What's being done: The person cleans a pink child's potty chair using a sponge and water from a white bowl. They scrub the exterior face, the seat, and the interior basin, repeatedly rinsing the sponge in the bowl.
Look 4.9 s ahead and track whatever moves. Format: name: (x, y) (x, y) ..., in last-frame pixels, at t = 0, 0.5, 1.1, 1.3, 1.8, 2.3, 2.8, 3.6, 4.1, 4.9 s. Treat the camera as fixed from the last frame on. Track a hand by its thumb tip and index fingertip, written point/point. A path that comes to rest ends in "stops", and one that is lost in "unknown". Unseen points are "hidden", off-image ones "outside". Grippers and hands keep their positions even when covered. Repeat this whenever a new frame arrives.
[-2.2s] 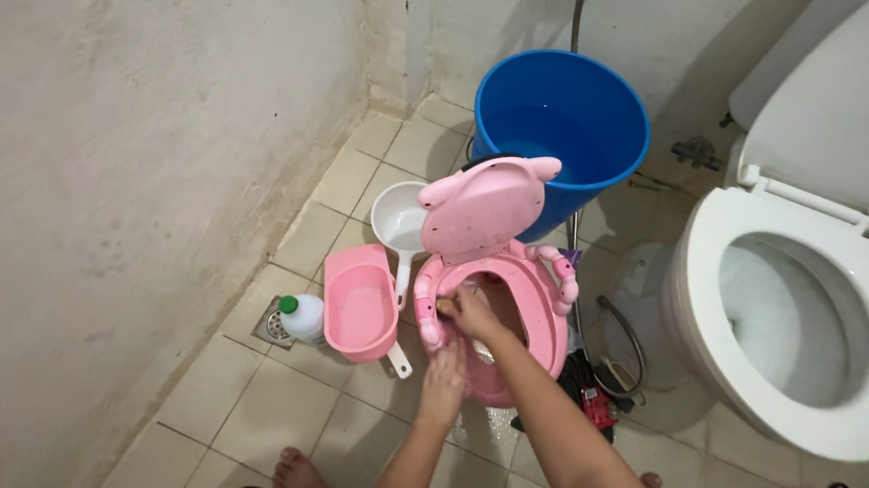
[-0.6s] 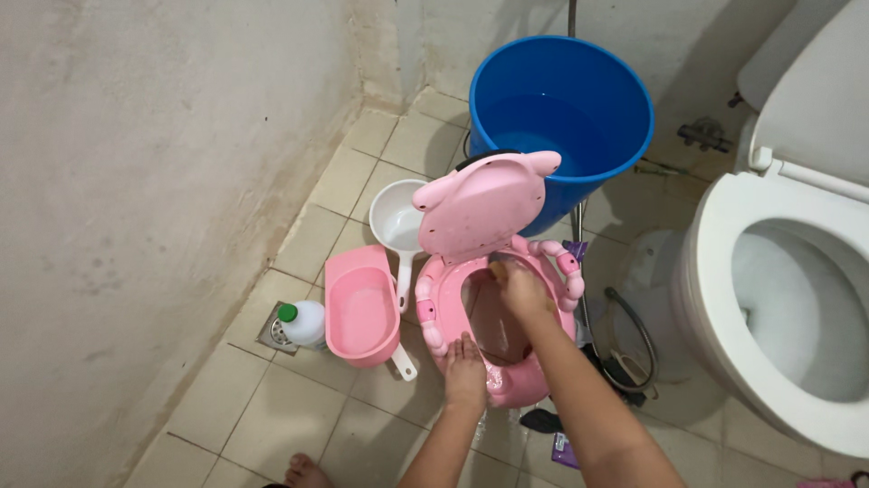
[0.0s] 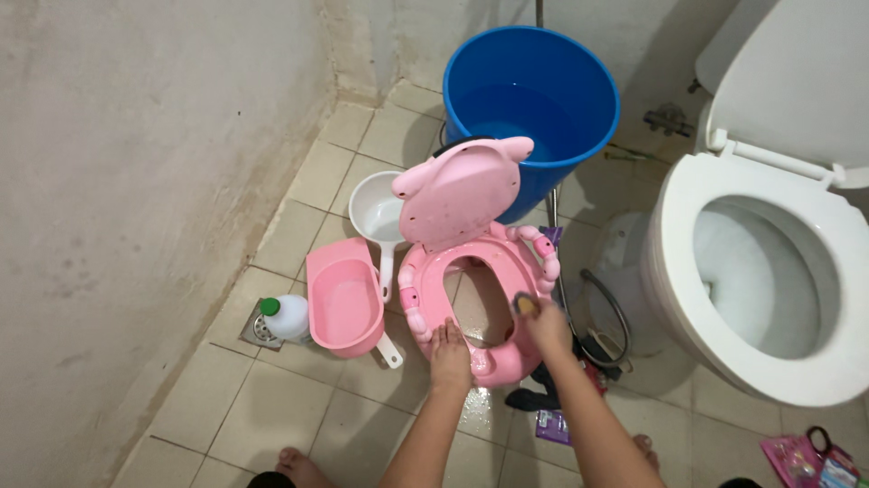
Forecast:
small scrub brush with yellow handle: (525, 306) (523, 297) (528, 318) (522, 293) (528, 340) (522, 298) (523, 313) (527, 297) (523, 291) (503, 318)
right hand: (524, 311)/(535, 302) (522, 302)/(530, 292) (525, 319)/(533, 312) (521, 296)/(529, 285) (528, 342)/(533, 337) (520, 301)/(527, 292) (518, 316)/(525, 306) (502, 292)/(505, 293) (505, 291)/(506, 293) (499, 315)/(515, 322)

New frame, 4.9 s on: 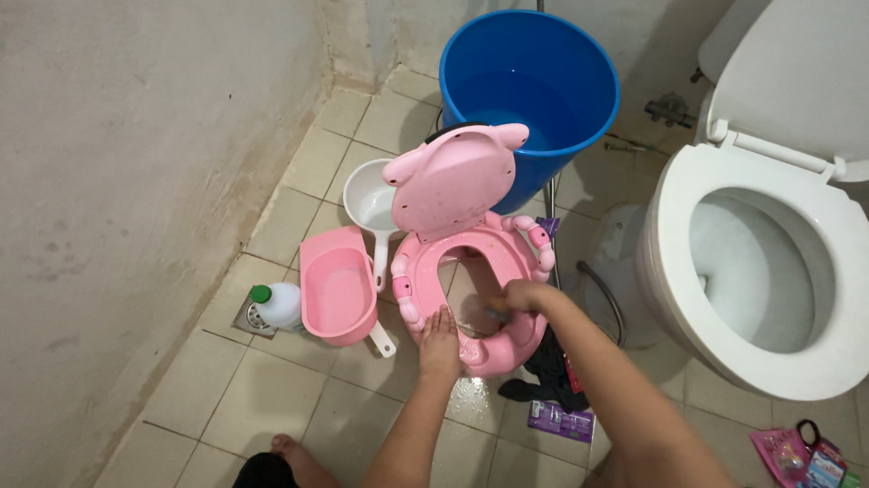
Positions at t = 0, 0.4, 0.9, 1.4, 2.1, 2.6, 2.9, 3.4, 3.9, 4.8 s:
small scrub brush with yellow handle: (494, 309) (478, 323) (463, 310) (448, 260) (450, 298) (526, 313) (516, 283) (508, 266) (520, 318) (519, 308)
right hand: (490, 307)/(506, 313) (478, 323)/(486, 322) (461, 302)/(465, 313) (458, 254)/(450, 263) (450, 284)/(450, 290) (524, 313)/(530, 299) (515, 287)/(518, 272) (504, 266)/(507, 256) (517, 320)/(521, 303) (517, 310)/(521, 296)

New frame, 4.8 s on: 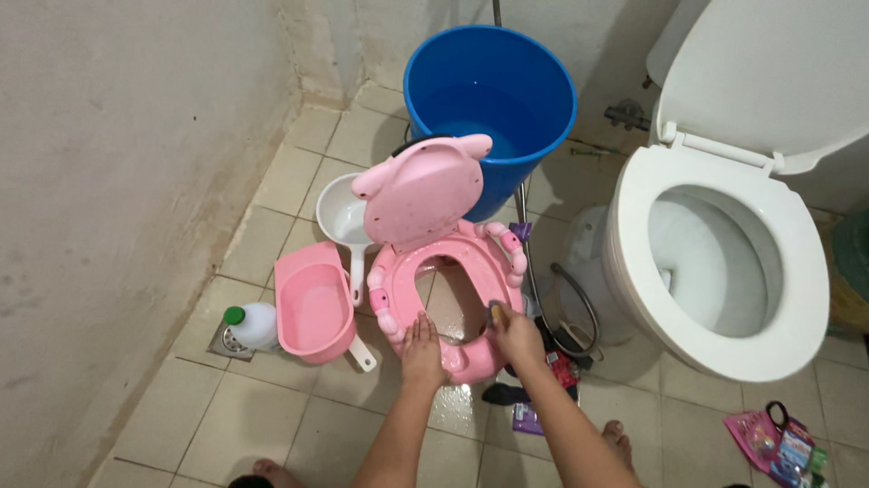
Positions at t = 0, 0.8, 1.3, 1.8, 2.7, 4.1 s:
pink child's potty chair: (443, 266) (443, 266) (443, 266) (443, 266) (447, 273) (481, 337)
small scrub brush with yellow handle: (496, 314) (431, 253) (406, 271) (474, 258) (501, 339) (563, 335)
left hand: (450, 380)/(426, 317) (445, 377)/(427, 323) (442, 368)/(428, 325) (451, 379)/(429, 318) (497, 383)/(479, 340) (526, 367)/(511, 321)
right hand: (493, 316)/(497, 303) (428, 253)/(432, 246) (407, 273)/(409, 268) (470, 257)/(474, 262) (506, 338)/(501, 341) (574, 341)/(562, 333)

